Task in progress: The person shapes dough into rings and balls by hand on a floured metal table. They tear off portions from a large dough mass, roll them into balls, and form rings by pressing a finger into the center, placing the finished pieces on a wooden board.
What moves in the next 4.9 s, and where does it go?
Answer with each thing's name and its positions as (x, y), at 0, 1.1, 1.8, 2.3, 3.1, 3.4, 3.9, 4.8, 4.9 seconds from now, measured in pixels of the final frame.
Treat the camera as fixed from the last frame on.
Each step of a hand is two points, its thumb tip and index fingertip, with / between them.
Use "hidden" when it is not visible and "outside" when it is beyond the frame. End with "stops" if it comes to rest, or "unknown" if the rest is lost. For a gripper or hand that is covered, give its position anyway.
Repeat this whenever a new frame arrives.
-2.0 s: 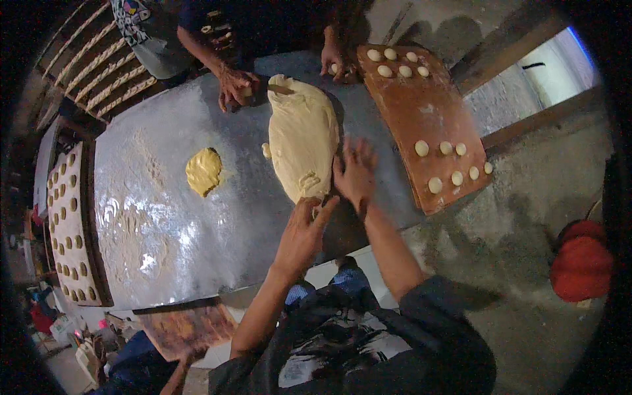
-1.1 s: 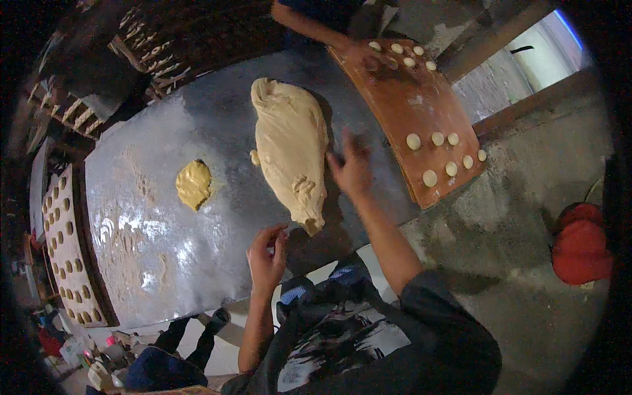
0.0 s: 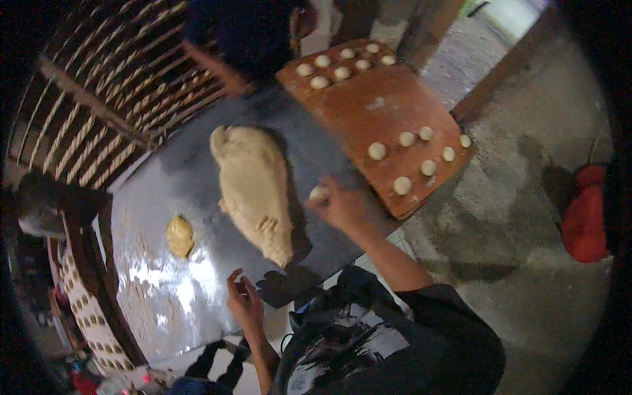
large pale dough mass: (253, 186) (243, 190) (247, 192) (247, 192) (247, 192) (247, 192) (250, 187) (268, 178) (257, 191)
small dough ball: (318, 195) (441, 121) stops
small dough ball: hidden hidden hidden (342, 220) hidden hidden (313, 197) (385, 111) (385, 111)
left hand: (248, 282)/(241, 274) (335, 265)/(331, 247) (284, 279)/(276, 253) (246, 286)/(249, 275) (252, 282)/(257, 275) (252, 285)/(258, 278) (279, 256)/(251, 250) (329, 283)/(319, 261) (341, 283)/(330, 255)
right hand: (312, 197)/(321, 184) (315, 253)/(306, 262) (299, 206)/(295, 182) (320, 219)/(323, 197) (301, 217)/(303, 195) (299, 203)/(298, 182) (308, 197)/(317, 182) (279, 234)/(273, 252) (288, 241)/(283, 255)

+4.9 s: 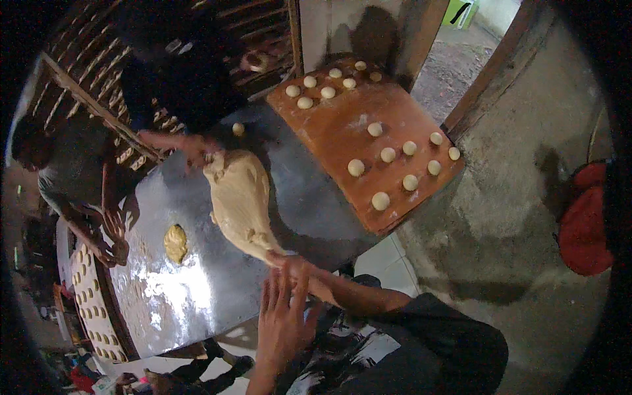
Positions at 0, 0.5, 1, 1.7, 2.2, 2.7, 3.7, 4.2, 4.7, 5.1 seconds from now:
large pale dough mass: (241, 201) (229, 203) (219, 208) (219, 208) (219, 208) (229, 202) (247, 200) (236, 195) (239, 201) (245, 197)
small dough ball: hidden hidden (323, 254) hidden hidden hidden (316, 224) (311, 175) (398, 123) (398, 123)
left hand: (312, 294)/(303, 266) (281, 244)/(280, 247) (257, 275)/(259, 266) (256, 283)/(256, 271) (299, 254)/(301, 255) (263, 233)/(258, 224) (234, 275)/(243, 280) (266, 257)/(250, 249) (277, 283)/(272, 269) (330, 272)/(323, 267)
right hand: (275, 251)/(270, 264) (311, 298)/(313, 284) (317, 243)/(316, 226) (308, 225)/(312, 204) (309, 238)/(305, 249) (302, 240)/(300, 220) (293, 220)/(291, 203) (306, 177)/(312, 164) (280, 244)/(275, 264) (316, 267)/(307, 270)

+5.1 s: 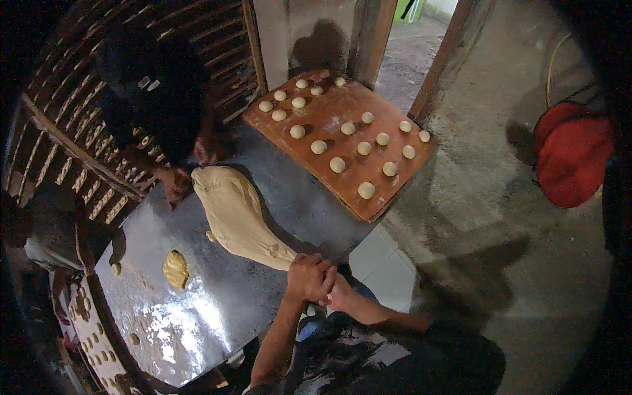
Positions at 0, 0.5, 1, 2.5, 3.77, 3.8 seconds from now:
small dough ball: hidden (304, 247) hidden (386, 114) stops
left hand: (331, 267)/(323, 265) (270, 271)/(271, 261) (244, 287)/(246, 278) (251, 296)/(243, 287) (312, 270)/(314, 263) (310, 271)/(313, 267)
right hand: (316, 268)/(308, 274) (291, 244)/(289, 227) (298, 256)/(294, 241) (298, 201)/(303, 181) (301, 278)/(303, 284) (301, 287)/(307, 289)

